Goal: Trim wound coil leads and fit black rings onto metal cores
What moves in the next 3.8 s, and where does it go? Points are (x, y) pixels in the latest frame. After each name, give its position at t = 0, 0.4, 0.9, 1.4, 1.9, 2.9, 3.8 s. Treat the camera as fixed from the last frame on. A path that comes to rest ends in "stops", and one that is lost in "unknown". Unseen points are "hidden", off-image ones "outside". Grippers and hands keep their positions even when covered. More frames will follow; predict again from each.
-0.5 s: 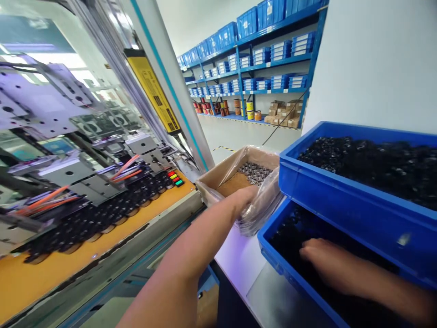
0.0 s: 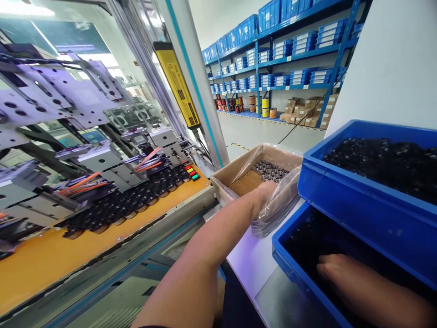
silver metal core: hidden hidden (231, 231) outside outside outside outside
black plastic ring: hidden hidden (316, 249) outside outside outside outside

